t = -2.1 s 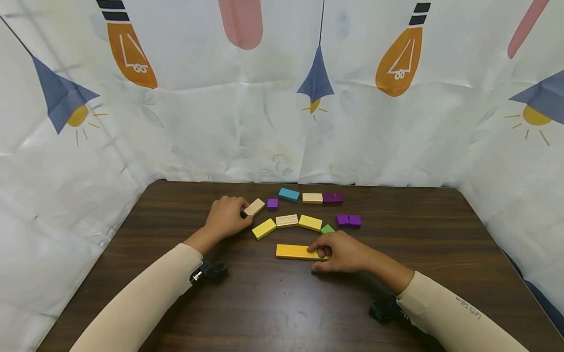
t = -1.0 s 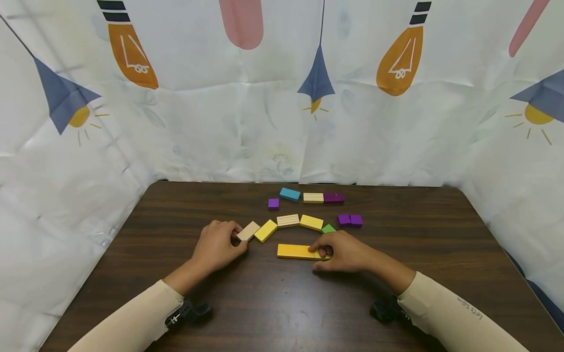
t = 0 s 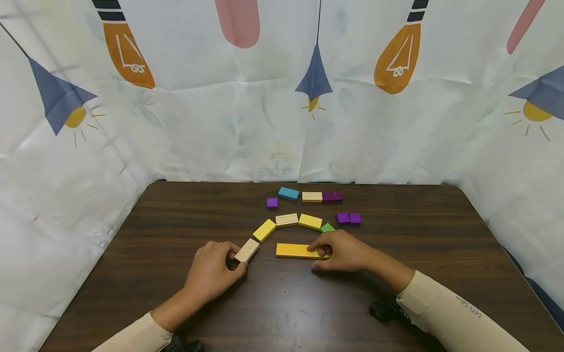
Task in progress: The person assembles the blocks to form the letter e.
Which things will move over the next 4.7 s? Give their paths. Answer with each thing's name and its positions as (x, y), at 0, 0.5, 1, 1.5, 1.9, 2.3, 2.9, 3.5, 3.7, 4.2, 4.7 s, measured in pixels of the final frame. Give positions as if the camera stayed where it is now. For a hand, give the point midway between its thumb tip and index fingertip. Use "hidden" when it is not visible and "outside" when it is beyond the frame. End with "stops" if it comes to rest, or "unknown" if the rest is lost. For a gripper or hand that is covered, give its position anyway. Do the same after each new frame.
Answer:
left hand: (232, 263) (239, 267) (240, 266) (244, 265) (244, 259) (248, 229) (256, 208) (262, 203) (264, 203) (263, 204) (260, 212)

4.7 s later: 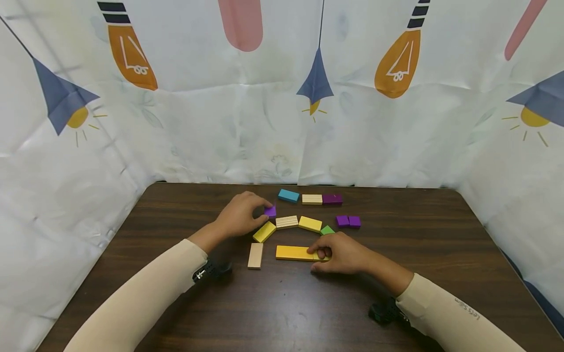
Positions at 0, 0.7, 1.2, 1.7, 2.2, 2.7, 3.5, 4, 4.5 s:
small purple square block: (271, 211) (271, 232) (270, 246) (270, 250) stops
left hand: (261, 214) (261, 235) (259, 250) (259, 254) (261, 255) (261, 254) (248, 258) (248, 249) (257, 222)

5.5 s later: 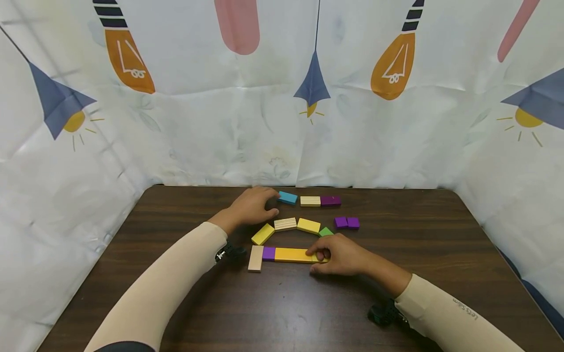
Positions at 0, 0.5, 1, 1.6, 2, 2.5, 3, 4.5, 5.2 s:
blue block: (287, 198) (287, 198) (285, 200) (284, 201) (284, 201) (285, 202) (283, 202) (264, 228) (263, 248)
left hand: (270, 205) (274, 204) (270, 207) (271, 208) (273, 206) (275, 207) (273, 204) (251, 234) (250, 253)

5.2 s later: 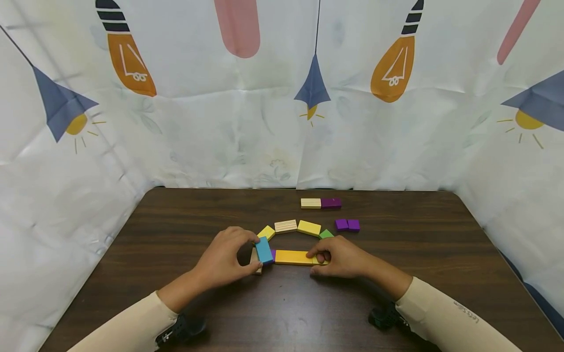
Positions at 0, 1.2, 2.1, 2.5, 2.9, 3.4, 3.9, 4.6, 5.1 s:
blue block: (264, 250) (260, 278) (257, 288) stops
left hand: (250, 255) (246, 286) (244, 296) (243, 300) (243, 299) (243, 297) (248, 275) (279, 257) (279, 259)

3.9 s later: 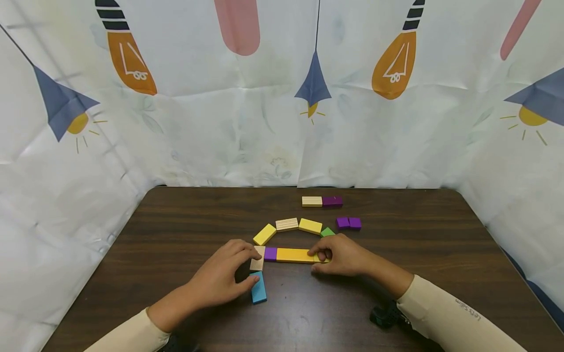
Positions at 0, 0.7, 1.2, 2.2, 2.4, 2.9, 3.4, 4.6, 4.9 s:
dark purple rectangular block: (332, 200) (332, 200) (332, 200) (332, 200) (332, 200) (332, 200) (332, 200) (337, 200) (335, 212)
left hand: (250, 273) (280, 255) (281, 257) (281, 263) stops
right hand: (303, 267) (303, 266) (302, 266) (304, 268) (306, 262) (322, 215) (326, 202) (335, 206) (334, 218)

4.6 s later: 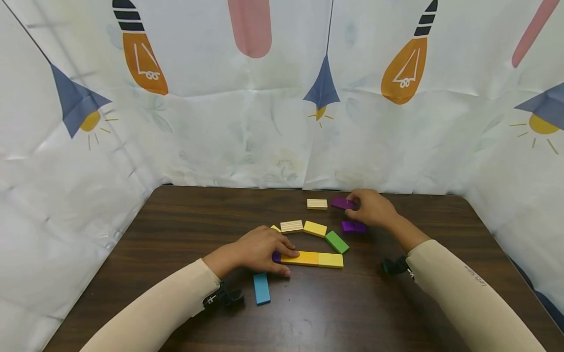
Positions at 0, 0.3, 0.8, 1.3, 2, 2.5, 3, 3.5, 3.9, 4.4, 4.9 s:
dark purple rectangular block: (343, 203) (342, 215) (336, 232) (328, 248) (318, 271) (310, 283) (304, 290) (297, 300) (289, 307) (283, 312) (280, 313)
right hand: (340, 209) (339, 221) (333, 241) (326, 259) (315, 279) (307, 292) (302, 302) (295, 312) (286, 320) (280, 326) (277, 328)

